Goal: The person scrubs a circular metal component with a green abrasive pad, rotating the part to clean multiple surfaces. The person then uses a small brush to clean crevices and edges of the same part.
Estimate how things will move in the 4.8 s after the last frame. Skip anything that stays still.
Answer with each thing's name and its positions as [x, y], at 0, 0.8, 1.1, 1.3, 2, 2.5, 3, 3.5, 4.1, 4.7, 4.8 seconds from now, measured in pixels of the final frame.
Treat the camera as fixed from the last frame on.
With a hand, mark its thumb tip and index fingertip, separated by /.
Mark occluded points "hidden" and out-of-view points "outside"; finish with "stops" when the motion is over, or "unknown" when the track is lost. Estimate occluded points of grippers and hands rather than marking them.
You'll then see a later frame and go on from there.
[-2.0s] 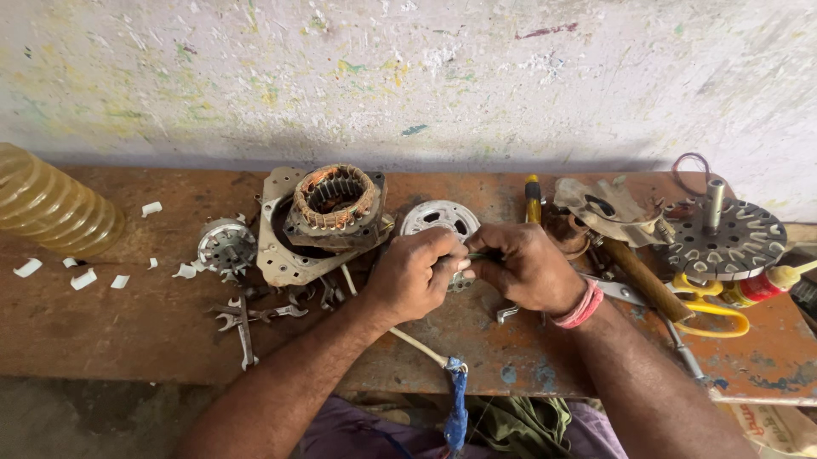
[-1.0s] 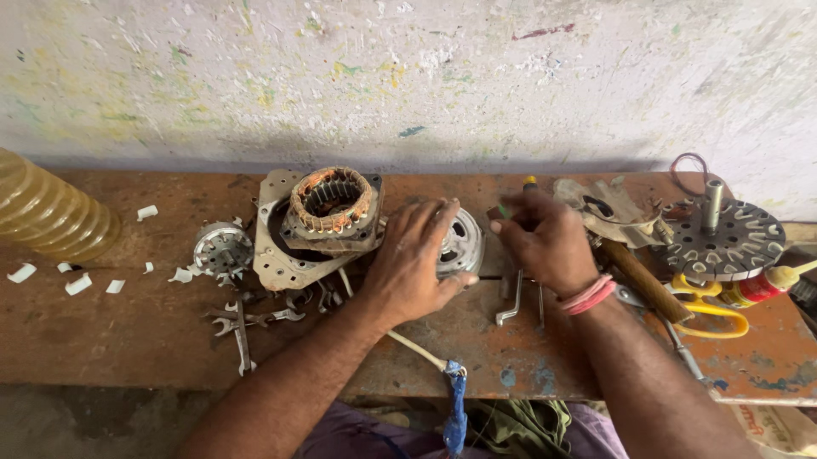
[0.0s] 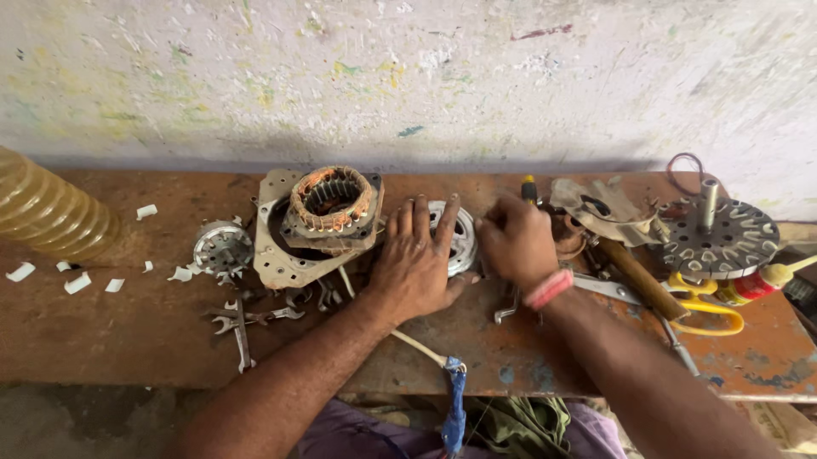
round silver metal motor cover: [440, 238] [439, 236] [442, 234] [445, 238] [443, 235] [444, 236] [447, 238] [449, 240] [447, 239] [454, 214] [454, 214]
green abrasive pad: [484, 250] hidden hidden hidden [485, 266] hidden hidden hidden hidden [543, 172] [539, 172]
left hand: [471, 280]/[447, 196] [471, 278]/[447, 192] [467, 277]/[448, 191] [474, 279]/[453, 191] [467, 289]/[448, 184] [469, 282]/[448, 183] [471, 289]/[449, 186] [471, 285]/[450, 181] [481, 286]/[452, 183] [430, 224]/[506, 216] [427, 223]/[505, 214]
right hand: [479, 219]/[490, 222] [479, 212]/[487, 213] [482, 225]/[491, 226] [471, 208]/[480, 205] [483, 232]/[496, 233] [483, 223]/[492, 223] [481, 209]/[486, 212] [475, 209]/[481, 205] [470, 199]/[478, 197] [547, 156]/[553, 166] [547, 159]/[552, 166]

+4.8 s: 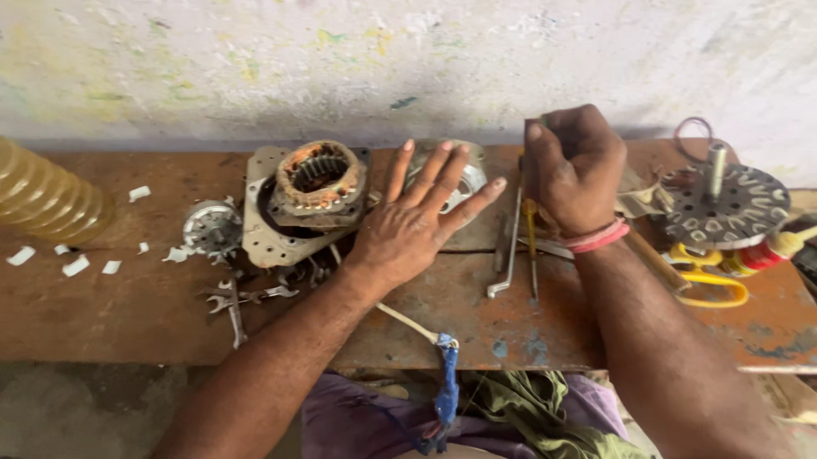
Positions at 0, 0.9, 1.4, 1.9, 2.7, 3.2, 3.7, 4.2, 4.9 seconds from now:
round silver metal motor cover: [447, 189] [442, 216] stops
green abrasive pad: [534, 140] [482, 221] hidden hidden hidden hidden [463, 201] hidden hidden
left hand: [421, 199]/[499, 187] [464, 259]/[448, 161] [462, 268]/[448, 162] [464, 266]/[445, 156] stops
right hand: [542, 126]/[548, 134] [477, 193]/[487, 188] [463, 182]/[465, 182] [461, 175]/[469, 173] [460, 177]/[463, 172] [455, 163]/[456, 167] [463, 194]/[469, 190] [460, 201]/[463, 198] [452, 184]/[460, 186]

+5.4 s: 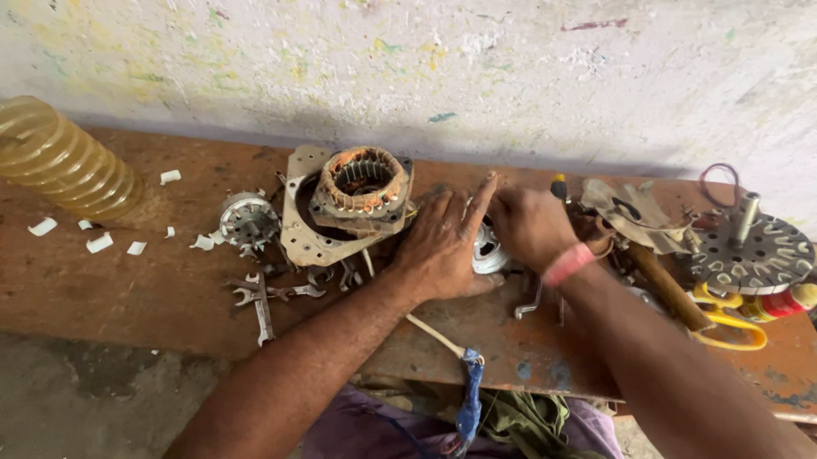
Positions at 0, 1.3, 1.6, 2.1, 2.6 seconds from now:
round silver metal motor cover: [475, 236] [479, 236] [478, 235] [494, 220] [503, 220]
green abrasive pad: hidden hidden hidden [574, 209] [555, 210]
left hand: [496, 286]/[485, 175] [496, 284]/[489, 173] [501, 289]/[494, 177] [503, 273]/[506, 185] [520, 259]/[505, 180]
right hand: [490, 203]/[496, 208] [484, 193]/[492, 196] [539, 245]/[543, 241] [564, 204]/[578, 207] [553, 216]/[563, 218]

